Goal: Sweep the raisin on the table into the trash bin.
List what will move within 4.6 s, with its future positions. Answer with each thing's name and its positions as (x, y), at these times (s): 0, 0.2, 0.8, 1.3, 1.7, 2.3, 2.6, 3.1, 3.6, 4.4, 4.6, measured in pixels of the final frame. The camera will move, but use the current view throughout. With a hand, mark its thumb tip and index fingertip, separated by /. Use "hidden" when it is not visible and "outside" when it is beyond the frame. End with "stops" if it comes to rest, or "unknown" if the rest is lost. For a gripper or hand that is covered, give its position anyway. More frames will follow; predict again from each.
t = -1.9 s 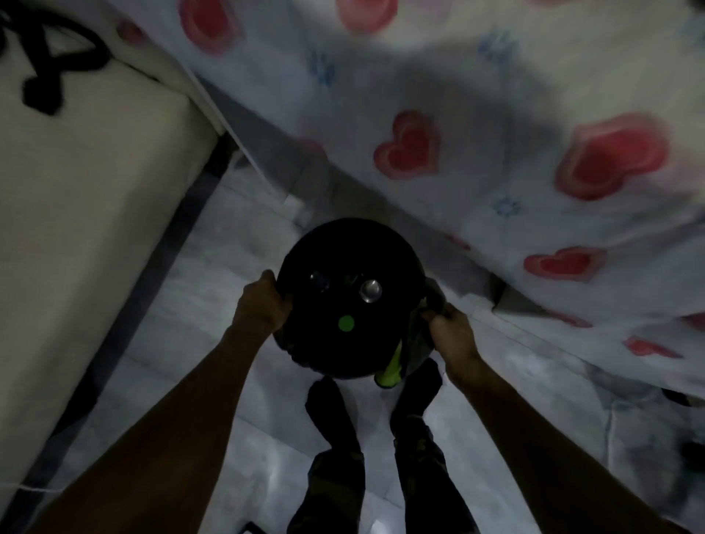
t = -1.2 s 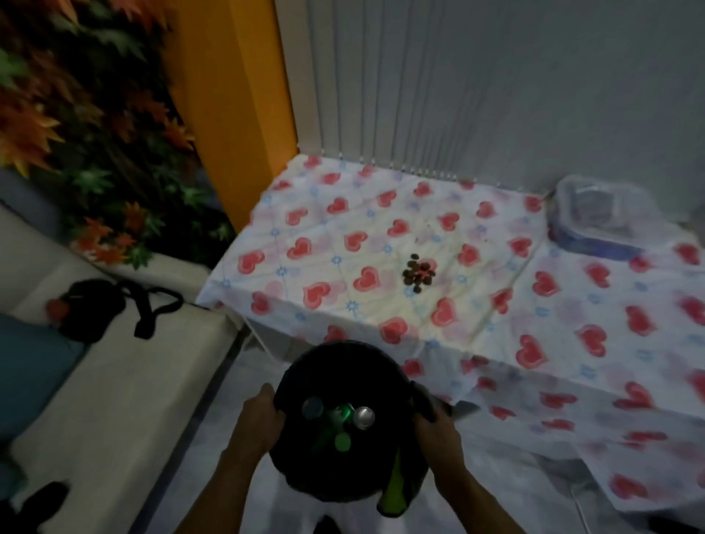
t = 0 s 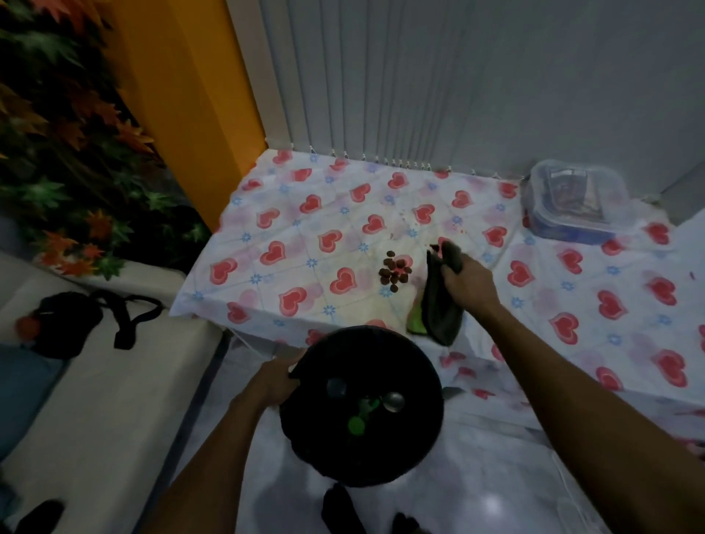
black round trash bin: (362, 405) (364, 409) (362, 413) (366, 411) (363, 420) (370, 407) (373, 407) (369, 412) (348, 426) (365, 435) (364, 429)
green and dark gray cloth: (437, 295) (426, 288) (409, 268) (402, 293) (404, 303) (402, 316) (401, 348) (405, 345) (437, 424) (422, 441) (413, 436)
left hand: (296, 381)/(302, 346) (303, 372)/(313, 337) (307, 363)/(325, 335) (311, 365)/(327, 337) (307, 374)/(327, 351) (315, 372)/(335, 346) (319, 372)/(338, 343) (310, 382)/(329, 349) (295, 405)/(305, 372) (323, 424)/(318, 421) (332, 422)/(324, 416)
right hand: (445, 266)/(451, 258) (424, 251)/(428, 231) (397, 256)/(395, 246) (381, 297)/(378, 284) (383, 309)/(378, 293) (380, 322)/(370, 309) (380, 361)/(362, 346) (416, 326)/(406, 316) (430, 397)/(431, 401) (409, 423)/(416, 419) (406, 421)/(408, 414)

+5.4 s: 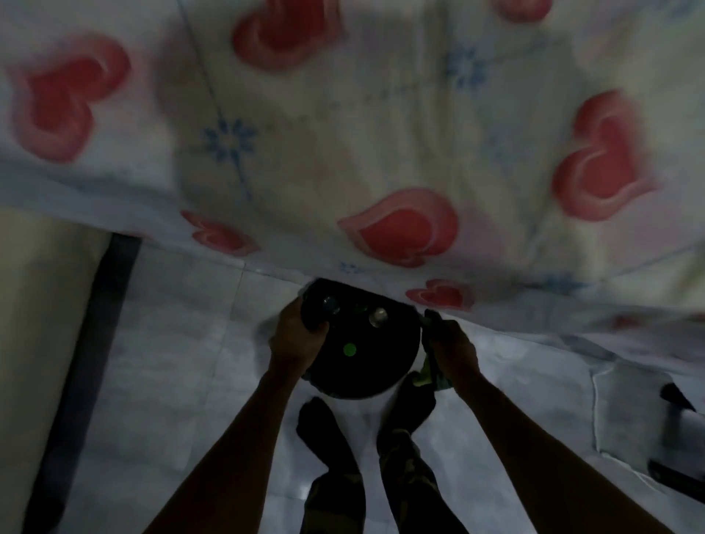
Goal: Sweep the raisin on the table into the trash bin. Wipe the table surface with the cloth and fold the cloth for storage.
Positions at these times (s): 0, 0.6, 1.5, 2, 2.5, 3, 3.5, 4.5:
black round trash bin: (359, 336) (355, 350) stops
green and dark gray cloth: (433, 355) outside hidden outside outside outside outside outside
left hand: (327, 320)/(315, 306) (411, 390)/(379, 371) unknown
right hand: (432, 321)/(431, 331) (630, 460)/(604, 484) unknown

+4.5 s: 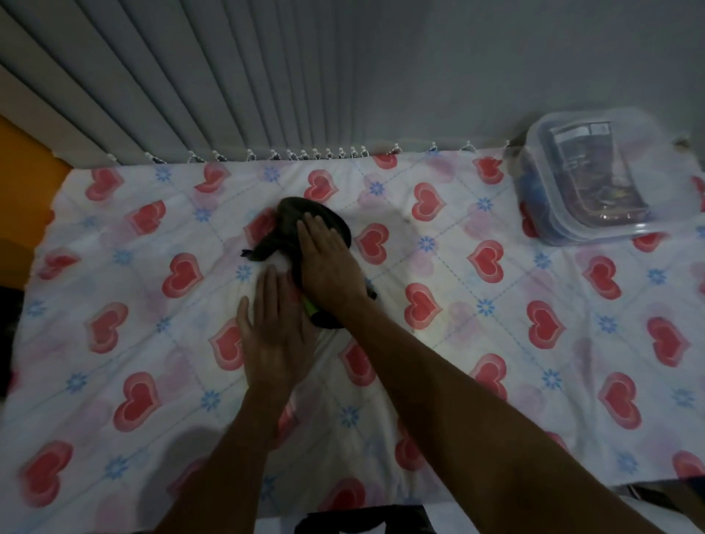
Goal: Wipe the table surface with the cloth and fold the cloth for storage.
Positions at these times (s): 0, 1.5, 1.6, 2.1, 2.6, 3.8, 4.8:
green and dark gray cloth: (312, 258) (542, 337) (521, 336) (280, 361) (427, 353) (306, 396) (507, 435)
left hand: (303, 310)/(277, 277) (305, 310)/(278, 279) (307, 309)/(279, 276) (241, 363)/(219, 330) (249, 354)/(218, 332) (289, 400)/(273, 359) (285, 400)/(269, 363)
right hand: (297, 259)/(305, 223) (553, 319)/(560, 290) (549, 320)/(544, 286) (258, 382)/(259, 342) (423, 366)/(436, 327) (298, 412)/(288, 367) (501, 457)/(508, 420)

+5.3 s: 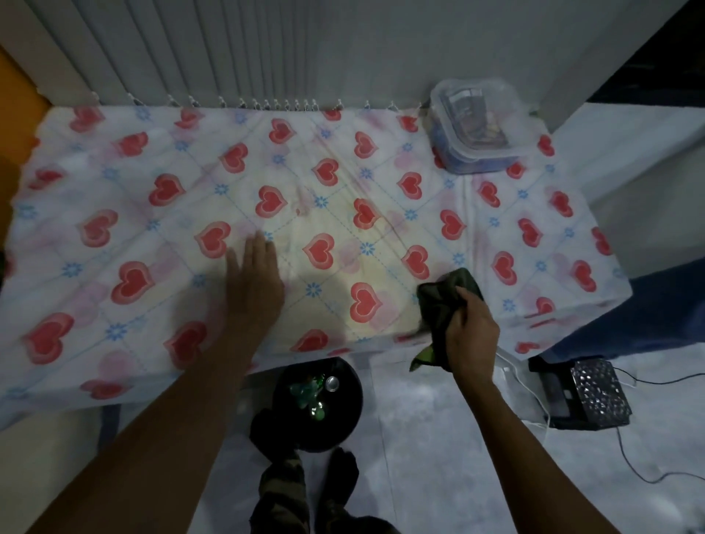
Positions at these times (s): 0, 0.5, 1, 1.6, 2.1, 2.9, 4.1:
green and dark gray cloth: (445, 317) (443, 233) (495, 75) outside (318, 35) (322, 14) (325, 245)
left hand: (272, 278)/(262, 249) (430, 181)/(438, 186) outside outside outside outside (270, 311)/(261, 296)
right hand: (462, 311)/(462, 290) (472, 162)/(473, 147) (484, 136)/(567, 43) outside outside outside (406, 304)/(394, 291)

